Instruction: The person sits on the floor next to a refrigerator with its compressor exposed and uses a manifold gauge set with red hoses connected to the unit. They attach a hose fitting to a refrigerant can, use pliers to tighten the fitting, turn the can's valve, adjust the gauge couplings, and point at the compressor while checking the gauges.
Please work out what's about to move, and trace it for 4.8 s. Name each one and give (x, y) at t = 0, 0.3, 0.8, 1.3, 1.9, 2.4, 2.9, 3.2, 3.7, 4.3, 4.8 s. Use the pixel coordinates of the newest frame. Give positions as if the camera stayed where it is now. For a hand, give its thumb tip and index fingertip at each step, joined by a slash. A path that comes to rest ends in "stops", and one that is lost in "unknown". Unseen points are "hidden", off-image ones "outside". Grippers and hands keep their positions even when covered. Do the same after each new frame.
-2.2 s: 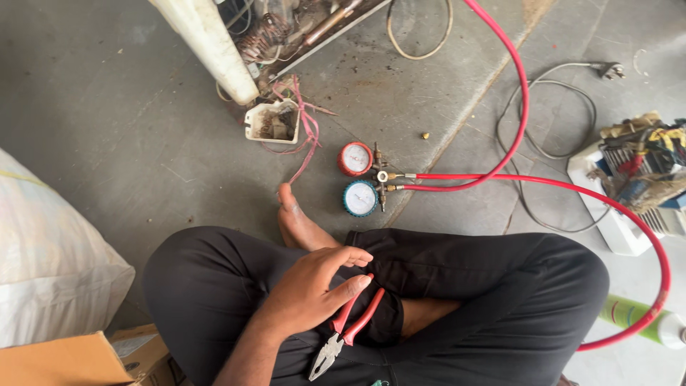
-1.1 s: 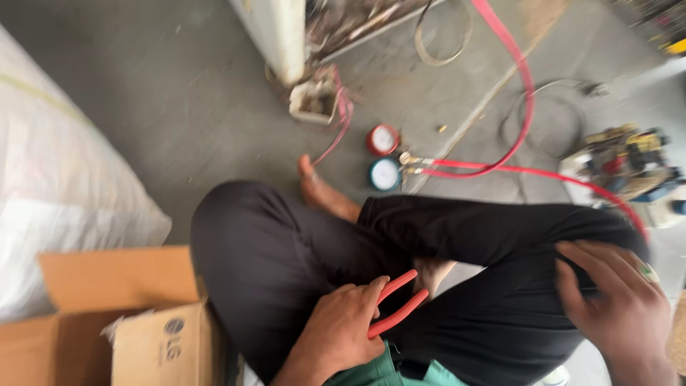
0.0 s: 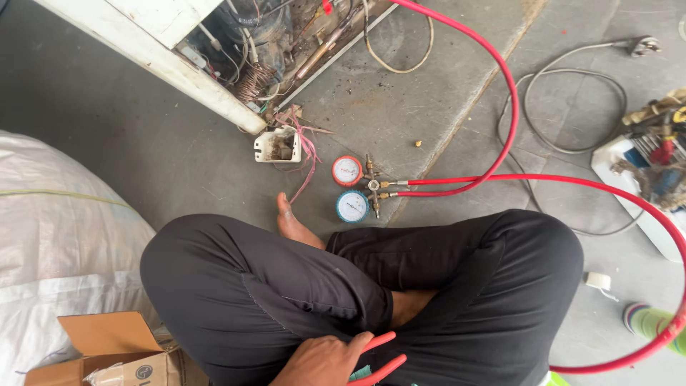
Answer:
red-handled pliers: (368, 362) (341, 378) hidden hidden hidden hidden (302, 288) hidden hidden hidden hidden
small brass fitting: (418, 143) (418, 143) (418, 143) (418, 143) (418, 143) (418, 143) (418, 143) (418, 143) (426, 152) (412, 160) (426, 136)
left hand: (366, 376)/(360, 332) outside/(335, 342) (336, 351)/(326, 323) (341, 334)/(335, 305) (341, 319)/(338, 290) (339, 310)/(340, 282) (293, 234)/(295, 207) (330, 153)/(333, 145) (344, 155)/(352, 145) (326, 167)/(328, 152) (332, 172)/(333, 157)
right hand: (290, 201)/(291, 195) (277, 210)/(282, 199) (249, 210)/(257, 199) (252, 202)/(258, 193) (251, 202)/(253, 194) (258, 205)/(255, 197) (339, 171)/(334, 150) (397, 123)/(393, 115) (413, 131)/(413, 124) (398, 146)/(401, 140) (408, 121)/(411, 118)

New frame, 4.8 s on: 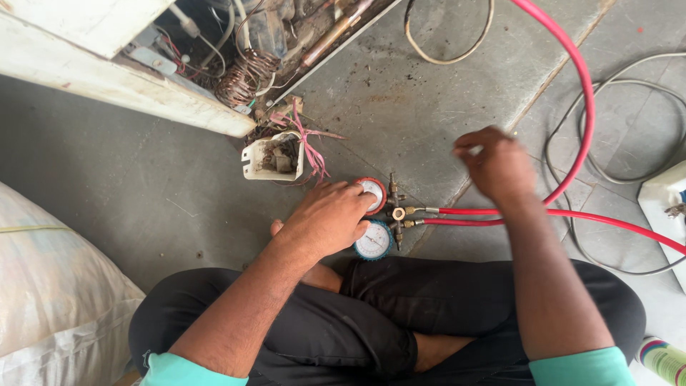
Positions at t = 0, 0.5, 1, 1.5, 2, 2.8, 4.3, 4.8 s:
small brass fitting: (456, 151) (451, 136) (448, 138) (450, 138) (449, 139) (449, 138) (453, 146) (455, 143)
right hand: (455, 154)/(457, 147) (453, 141)/(451, 131) (451, 142)/(447, 132) (451, 143)/(448, 132) (451, 145)/(447, 134) (454, 143)/(450, 136) (455, 150)/(452, 143) (457, 145)/(453, 137)

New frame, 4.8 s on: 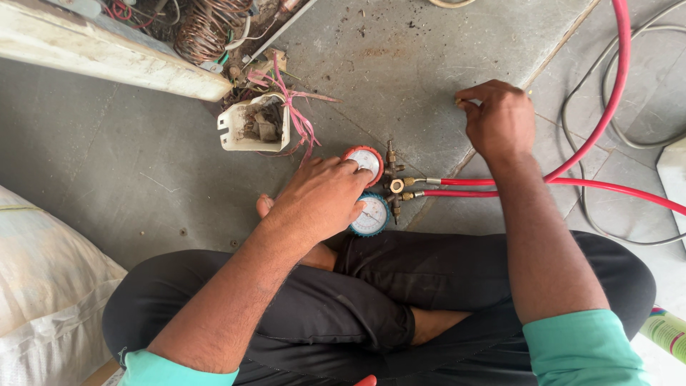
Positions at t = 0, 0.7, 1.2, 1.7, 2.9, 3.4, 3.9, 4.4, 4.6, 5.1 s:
small brass fitting: (459, 103) (460, 103) (459, 103) (454, 107) (463, 90) (432, 146) (420, 164) (418, 169) (418, 169) (422, 160)
left hand: (361, 209)/(362, 182) (361, 209)/(363, 181) (361, 208)/(361, 181) (361, 209)/(363, 180) (364, 198)/(363, 179) (410, 172)/(407, 154) (411, 174)/(409, 165) (407, 177)/(407, 170) (408, 180)/(406, 171) (406, 183)/(405, 178)
right hand: (462, 105)/(458, 96) (463, 108)/(460, 98) (462, 109)/(458, 101) (457, 109)/(458, 103) (470, 89)/(463, 82) (439, 150)/(432, 135) (429, 168)/(422, 152) (424, 173)/(419, 161) (424, 174)/(419, 162) (431, 162)/(427, 151)

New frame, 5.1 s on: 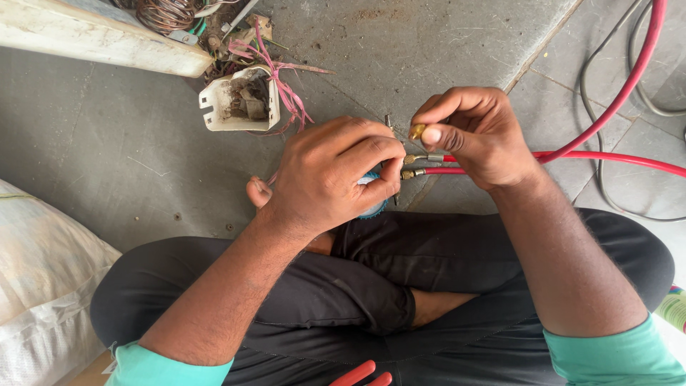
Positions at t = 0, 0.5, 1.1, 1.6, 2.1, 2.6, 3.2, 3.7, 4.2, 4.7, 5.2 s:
small brass fitting: (416, 132) (419, 126) (433, 112) (533, 54) (492, 71) (482, 78) (471, 86) stops
left hand: (398, 159)/(396, 153) (407, 157)/(403, 146) (400, 145)/(403, 131) (398, 147)/(396, 141) (382, 150)/(375, 143) (377, 171)/(374, 163) (354, 171)/(355, 154) (379, 200)/(388, 159) (404, 214)/(417, 164) (403, 206)/(419, 164) (406, 215)/(423, 163)
right hand: (427, 134)/(423, 122) (426, 135)/(429, 122) (439, 121)/(441, 105) (526, 54)/(540, 49) (494, 72)/(499, 64) (481, 95)/(474, 78) (458, 139)/(456, 118) (406, 200)/(382, 184) (381, 194)/(368, 172) (376, 185)/(376, 173) (379, 194)/(362, 180)

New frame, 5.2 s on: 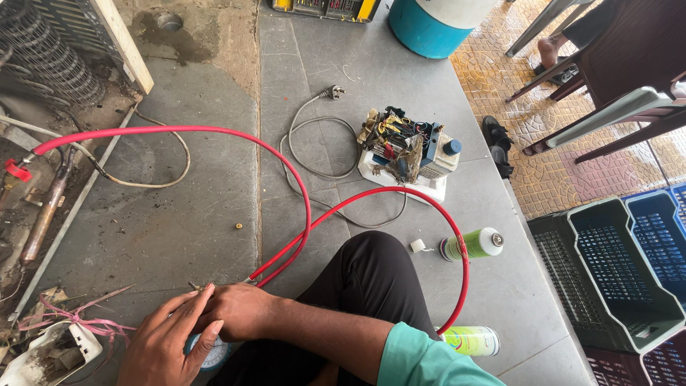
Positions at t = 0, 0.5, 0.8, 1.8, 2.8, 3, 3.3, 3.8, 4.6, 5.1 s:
left hand: (219, 325)/(208, 287) (222, 328)/(208, 285) (220, 329)/(206, 287) (218, 333)/(205, 290) (211, 325)/(205, 300) (213, 325)/(208, 301) (213, 329)/(204, 304) (197, 318)/(178, 282) (202, 308)/(172, 284) (215, 307)/(190, 287)
right hand: (211, 331)/(190, 332) (211, 338)/(190, 340) (212, 336)/(185, 342) (222, 339)/(186, 335) (240, 353)/(196, 341) (242, 351)/(200, 340) (239, 354)/(195, 344) (214, 331)/(168, 320) (210, 326)/(154, 286) (215, 321)/(164, 283)

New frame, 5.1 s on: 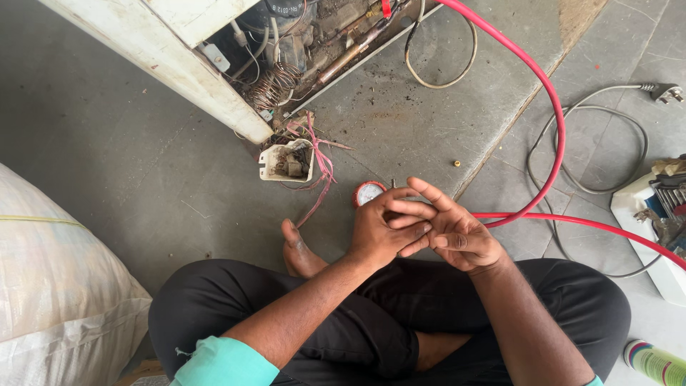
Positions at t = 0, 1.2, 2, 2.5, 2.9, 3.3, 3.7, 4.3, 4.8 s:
left hand: (426, 226)/(418, 195) (434, 246)/(416, 196) (449, 213)/(423, 178) (428, 205)/(424, 189) (458, 198)/(438, 175) (451, 211)/(434, 181) (446, 222)/(431, 182) (441, 230)/(428, 188) (440, 232)/(425, 188)
right hand: (436, 242)/(413, 179) (394, 251)/(390, 191) (421, 187)/(407, 161) (411, 203)/(396, 171) (431, 191)/(412, 159) (403, 221)/(393, 180) (398, 228)/(391, 184) (395, 232)/(391, 188) (394, 233)/(390, 188)

